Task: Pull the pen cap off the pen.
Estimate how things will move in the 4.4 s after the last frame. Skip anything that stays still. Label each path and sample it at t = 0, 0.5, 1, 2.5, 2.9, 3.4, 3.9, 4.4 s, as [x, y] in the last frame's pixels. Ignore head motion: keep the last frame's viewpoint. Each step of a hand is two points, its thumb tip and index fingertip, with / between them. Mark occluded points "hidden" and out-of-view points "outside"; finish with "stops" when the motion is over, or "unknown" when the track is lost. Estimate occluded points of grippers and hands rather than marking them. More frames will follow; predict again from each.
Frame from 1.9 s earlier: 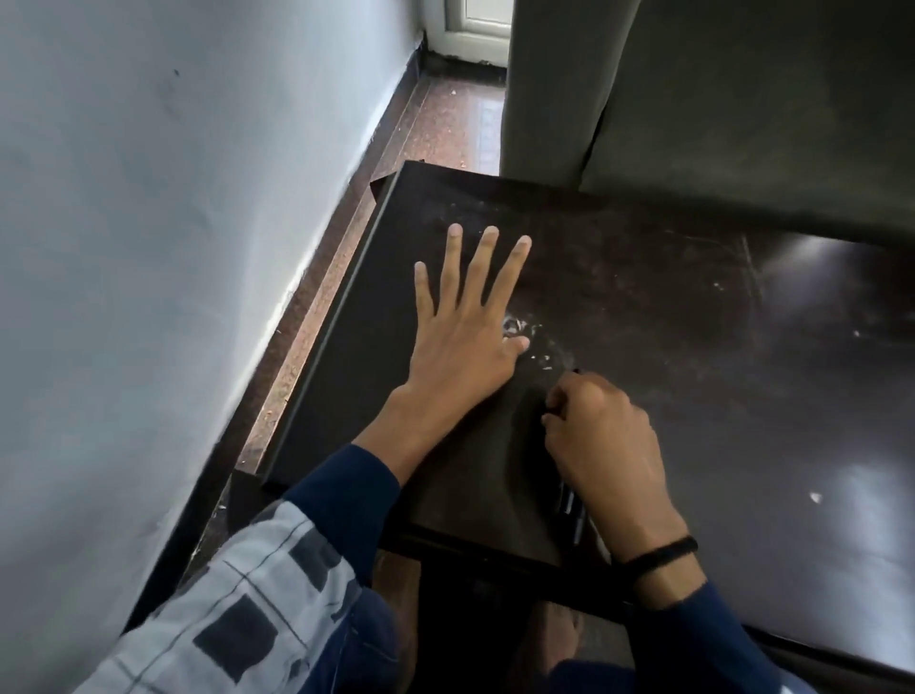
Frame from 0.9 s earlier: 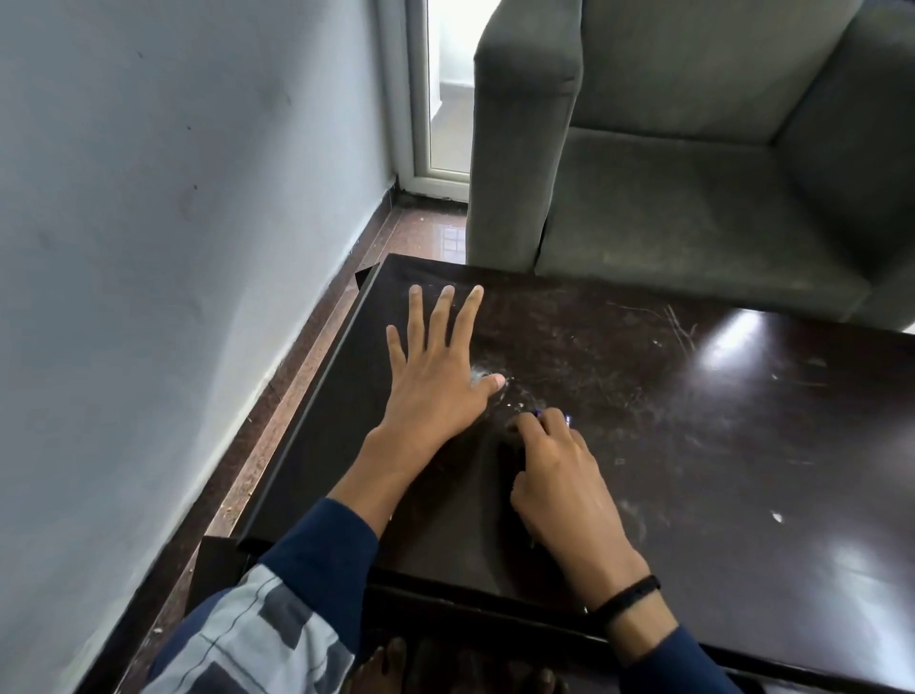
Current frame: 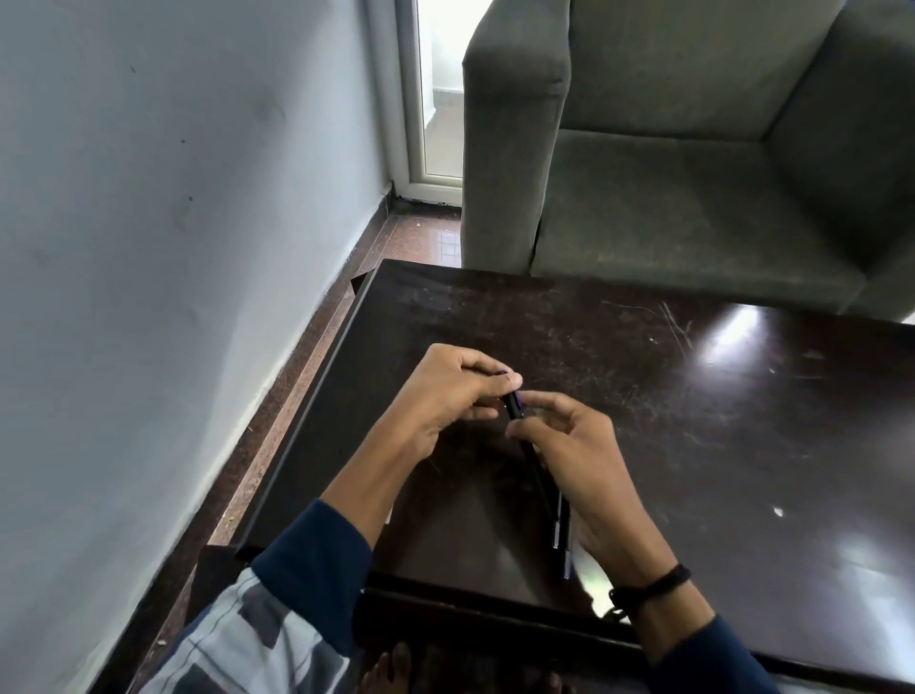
black pen barrel: [533, 455] [539, 459] hidden [543, 433] [515, 368] [494, 363] stops
black pen cap: [512, 399] [514, 388] [515, 391] [471, 451] stops
blue-tipped pen grip section: hidden hidden hidden [572, 379] [590, 398] [524, 401] stops
left hand: [516, 381]/[516, 378] [508, 383]/[520, 361] [506, 389]/[521, 369] [509, 421]/[494, 402] [509, 384]/[503, 384] [497, 350]/[509, 356] [507, 374]/[506, 368] [502, 370]/[503, 361]
right hand: [508, 427]/[507, 399] [519, 412]/[497, 422] [524, 407]/[500, 419] [548, 389]/[546, 397] [563, 388]/[566, 381] [528, 406]/[521, 398] [521, 418]/[526, 420] [524, 412]/[527, 408]

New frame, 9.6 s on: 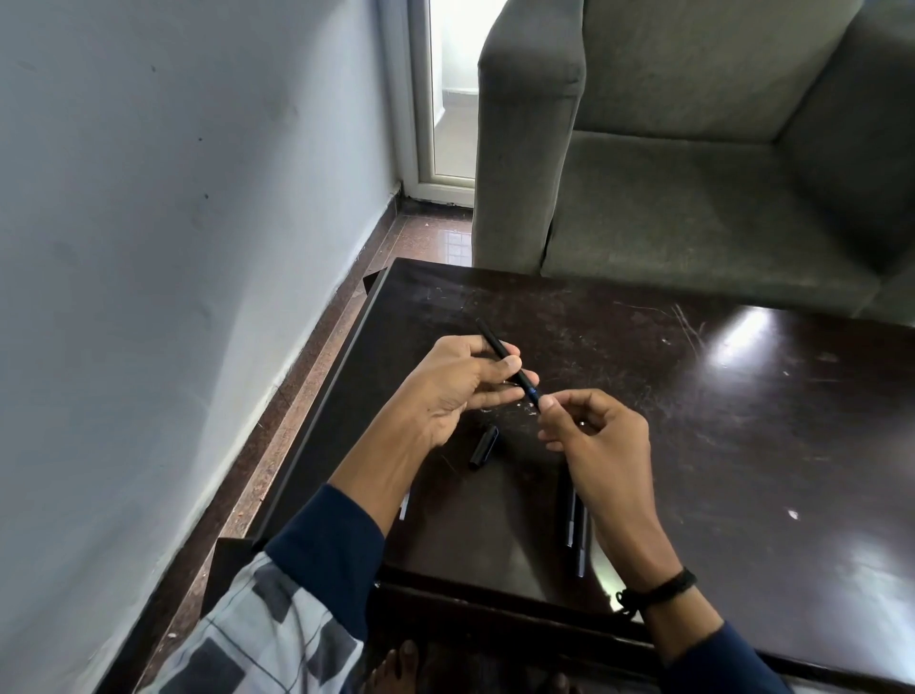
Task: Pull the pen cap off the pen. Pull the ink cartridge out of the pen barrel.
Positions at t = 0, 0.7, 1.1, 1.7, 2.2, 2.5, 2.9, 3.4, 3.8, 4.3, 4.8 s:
black pen barrel: [505, 356] [500, 353] [480, 341] [453, 327] [477, 340] [484, 346] [468, 336] [471, 339] [465, 334] [451, 328] [411, 332]
blue-tipped pen grip section: [536, 399] [535, 400] [534, 406] [520, 455] stops
blue ink cartridge: hidden hidden [518, 386] [509, 369] [534, 382] [536, 386] [538, 369] [573, 364] [625, 420] [606, 478] [582, 556]
left hand: [516, 366]/[520, 359] [512, 361]/[517, 353] [487, 348]/[493, 339] [465, 334]/[468, 324] [489, 345]/[493, 337] [495, 348]/[499, 341] [480, 338]/[483, 334] [485, 343]/[488, 339] [478, 337]/[482, 331] [463, 330]/[467, 321] [422, 335]/[426, 328]
right hand: [544, 397]/[546, 401] [535, 407]/[542, 405] [538, 413]/[538, 405] [520, 452]/[508, 439] [541, 407]/[551, 382] [544, 405]/[545, 387] [567, 389]/[572, 376] [601, 374]/[602, 365] [630, 382]/[627, 385] [600, 434]/[604, 437] [515, 432]/[511, 433]

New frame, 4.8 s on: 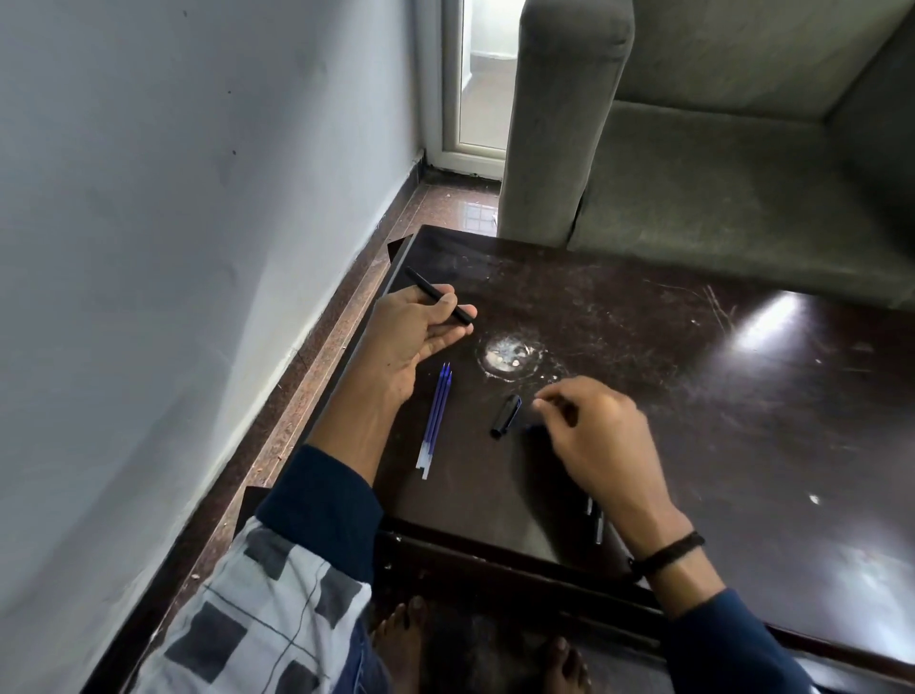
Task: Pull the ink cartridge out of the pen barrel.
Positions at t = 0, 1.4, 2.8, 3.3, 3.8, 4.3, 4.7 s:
black pen barrel: [440, 296] [443, 288] [485, 314] [500, 320] [504, 323] [500, 322] [488, 313]
blue ink cartridge: [437, 421] [468, 412] [516, 375] stops
left hand: [452, 300]/[456, 293] [455, 293]/[462, 285] [493, 327]/[502, 320] [509, 332]/[516, 324] [513, 336]/[520, 327] [514, 333]/[516, 325] [501, 325]/[503, 318]
right hand: [540, 401]/[536, 401] [451, 472]/[424, 465] [521, 389]/[522, 386] [522, 392]/[528, 387] [520, 397]/[528, 386] [526, 398]/[533, 391] [553, 385]/[558, 375]

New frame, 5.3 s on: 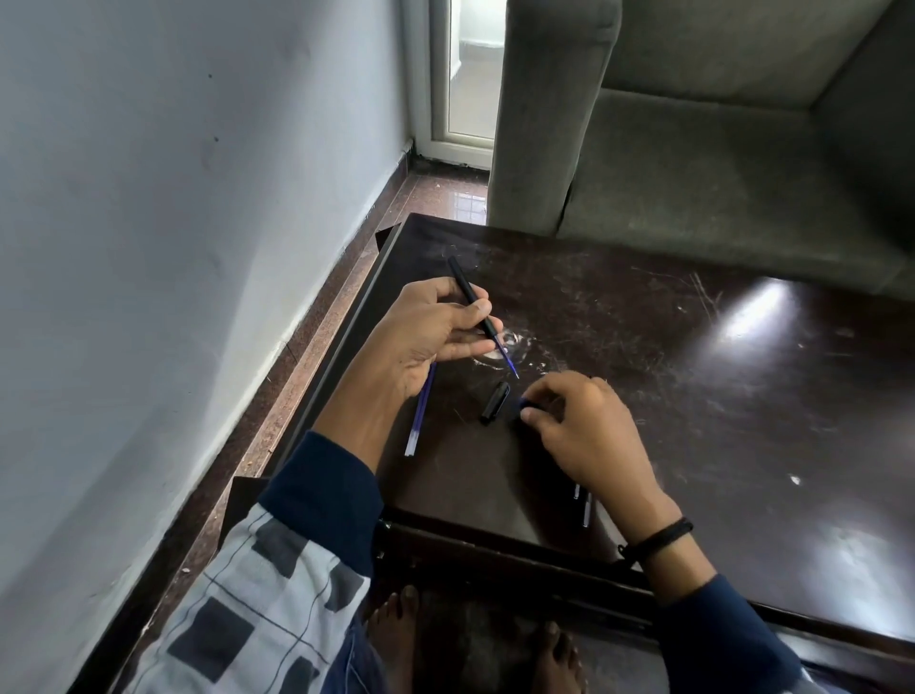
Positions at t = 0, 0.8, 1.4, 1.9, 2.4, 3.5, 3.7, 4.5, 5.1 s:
black pen barrel: [473, 298] [480, 301] [493, 307] [504, 317] stops
blue-tipped pen grip section: [530, 409] [520, 382] [523, 367] [529, 365] stops
left hand: [485, 310]/[489, 303] [491, 315]/[495, 306] [507, 320]/[509, 314] [518, 331]/[519, 322] stops
right hand: [527, 411]/[524, 402] [514, 392]/[520, 390] [524, 379]/[528, 375] [529, 375]/[533, 366] [533, 372]/[533, 357] [529, 378]/[537, 368] [530, 375]/[535, 363] [531, 374]/[533, 365] [533, 376]/[538, 373]

